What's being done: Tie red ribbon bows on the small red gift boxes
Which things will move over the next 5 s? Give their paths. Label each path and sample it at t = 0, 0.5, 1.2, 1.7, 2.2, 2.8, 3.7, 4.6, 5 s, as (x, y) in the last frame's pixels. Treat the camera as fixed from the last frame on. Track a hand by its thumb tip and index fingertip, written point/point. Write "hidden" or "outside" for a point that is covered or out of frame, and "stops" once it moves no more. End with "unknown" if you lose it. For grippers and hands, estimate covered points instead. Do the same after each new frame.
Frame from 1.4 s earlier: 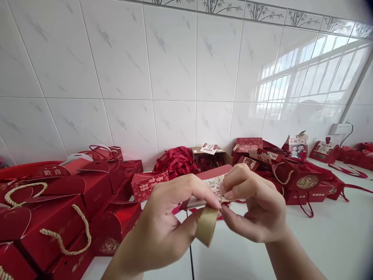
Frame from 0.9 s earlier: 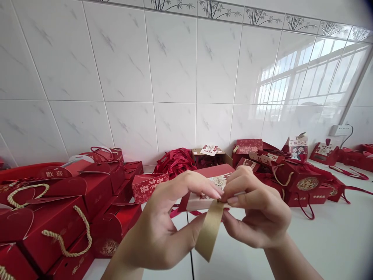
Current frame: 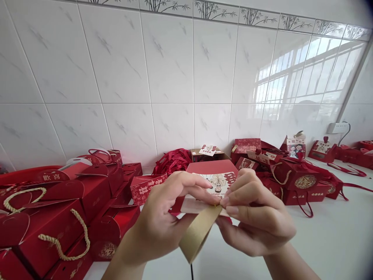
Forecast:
red gift bag with white wedding-couple card: (212, 179) (195, 168) (202, 210) (187, 223) (187, 233) (237, 186) (277, 148) stops
gold strap handle: (198, 233) (203, 209) (196, 193) (192, 180) (180, 170) (234, 159) (294, 147) stops
left hand: (209, 210)/(213, 189) (201, 196)/(212, 188) (200, 191)/(195, 183) (195, 183)/(195, 187) (189, 173)/(182, 174) (173, 177)/(168, 172) (185, 185)/(180, 181) (172, 176)/(170, 174) unknown
right hand: (222, 211)/(230, 221) (217, 195)/(207, 186) (208, 190)/(201, 187) (195, 193)/(193, 191) (195, 200)/(192, 201) unknown

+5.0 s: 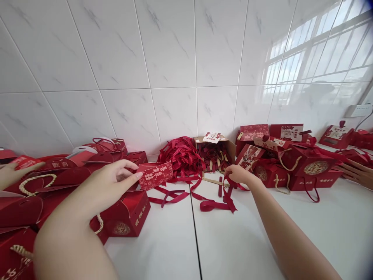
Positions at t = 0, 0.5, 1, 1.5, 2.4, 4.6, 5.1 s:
red floral gift pouch: (155, 174) (162, 171) (171, 170) (216, 158) (163, 168) hidden (195, 200)
red satin ribbon: (230, 185) (232, 185) (234, 193) stops
right hand: (224, 177)/(224, 176) (235, 172)/(225, 174) (231, 153)/(224, 151) (229, 143)/(234, 131) (225, 150)/(222, 153) (218, 150)/(219, 150) (222, 153)/(225, 145)

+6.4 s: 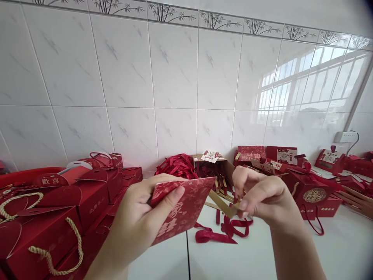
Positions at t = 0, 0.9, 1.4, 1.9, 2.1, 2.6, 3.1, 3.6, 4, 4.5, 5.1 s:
red floral gift pouch: (181, 206) (214, 198) (208, 194) (217, 190) (217, 198) (210, 204) (214, 199) (212, 189) (211, 186) (206, 184) (205, 184)
gold strap handle: (223, 205) (219, 203) (213, 198) (192, 185) (184, 190) (187, 212) (188, 213) (191, 203) (191, 216) (200, 234) (197, 229)
left hand: (187, 188)/(192, 186) (234, 228)/(222, 199) (210, 193)/(194, 172) (189, 189)/(187, 191) (175, 190)/(174, 198) (186, 192)/(184, 182) (199, 207)/(205, 198) (202, 198)/(206, 191) (203, 208)/(207, 206) (206, 216)/(216, 217) (203, 212)/(214, 213)
right hand: (238, 210)/(243, 210) (217, 205)/(228, 190) (213, 194)/(231, 196) (225, 179)/(238, 182) (217, 189)/(230, 189) (206, 212)/(218, 209) (206, 214)/(215, 211) (211, 208)/(223, 210) (214, 209)/(224, 214) (216, 214)/(225, 213) (213, 211)/(213, 207)

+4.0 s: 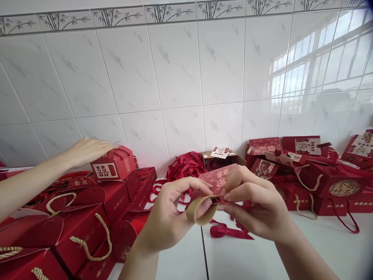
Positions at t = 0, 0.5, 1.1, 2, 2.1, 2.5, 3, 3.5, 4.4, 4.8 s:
red floral gift pouch: (219, 181) (214, 179) (212, 179) (211, 199) (209, 200) (194, 224) (289, 148) stops
gold strap handle: (200, 211) (210, 227) (206, 223) (200, 180) (197, 179) (188, 172) hidden hidden hidden hidden
small red gift box: (127, 235) (127, 235) (127, 235) (127, 235) (127, 235) (127, 235) (127, 235) (127, 235) (152, 233) (190, 223)
red satin ribbon: (226, 231) (226, 231) (226, 231) (226, 231) (226, 231) (226, 231) (226, 231) (226, 231) (208, 197) (212, 184)
left hand: (212, 203)/(216, 201) (215, 210)/(224, 211) (212, 207)/(221, 207) (206, 186)/(194, 175) (202, 183)/(189, 172) (182, 180)/(171, 160) (178, 176)/(167, 156) (165, 172)/(157, 162) (159, 209)/(163, 211) (192, 198)/(194, 203)
right hand: (223, 204)/(233, 209) (225, 209)/(234, 207) (222, 205)/(220, 202) (210, 189)/(217, 188) (209, 189)/(213, 184) (211, 185)/(216, 193) (233, 158)/(237, 145) (219, 195)/(215, 190) (223, 197)/(216, 199) (225, 169)/(222, 164)

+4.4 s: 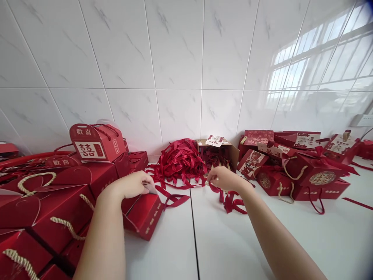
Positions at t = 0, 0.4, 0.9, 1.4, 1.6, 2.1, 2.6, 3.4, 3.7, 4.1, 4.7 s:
small red gift box: (143, 215) (182, 205) (187, 192) (185, 196) stops
red satin ribbon: (205, 181) (216, 166) (238, 165) hidden hidden hidden (213, 147) (193, 143) (192, 146) hidden hidden
left hand: (150, 192)/(154, 195) (185, 182)/(187, 188) (177, 172)/(176, 170) (201, 163)/(201, 157) (202, 160)/(208, 166) (157, 145)/(167, 147) (149, 141)/(157, 150) (113, 134)/(131, 139) (114, 138)/(117, 143) (118, 154)/(104, 156) (165, 168)/(158, 178)
right hand: (215, 182)/(208, 185) (220, 156)/(217, 151) (233, 161)/(232, 144) (215, 180)/(207, 149) (215, 191)/(200, 158) (242, 227)/(226, 215) (304, 181)/(293, 205) (276, 139)/(276, 136) (272, 142)/(273, 140) (267, 139)/(274, 147) (227, 147)/(233, 157)

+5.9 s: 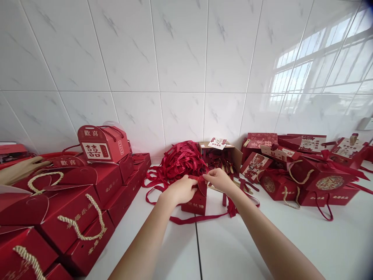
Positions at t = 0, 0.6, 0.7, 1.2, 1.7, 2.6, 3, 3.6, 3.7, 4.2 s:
small red gift box: (195, 198) (196, 199) (197, 199) (196, 196) (197, 196) (207, 204) (207, 206) (205, 204) (202, 204) (200, 204)
red satin ribbon: (195, 219) (196, 220) (196, 220) (200, 218) (225, 178) (219, 200) (220, 203) (221, 208) (221, 208) (218, 188)
left hand: (196, 187)/(199, 192) (199, 181)/(201, 186) (198, 178)/(200, 183) (195, 174)/(192, 171) (191, 176)/(188, 182) (196, 185)/(195, 183) (195, 183)/(191, 185) (187, 179)/(185, 175) (194, 187)/(189, 185) (194, 190)/(188, 185)
right hand: (203, 176)/(208, 185) (203, 180)/(210, 187) (204, 179)/(207, 181) (212, 158)/(214, 163) (256, 149)/(254, 151) (198, 182)/(206, 186) (196, 184)/(204, 190) (216, 194)/(223, 194) (214, 196)/(221, 195) (216, 189)/(216, 185)

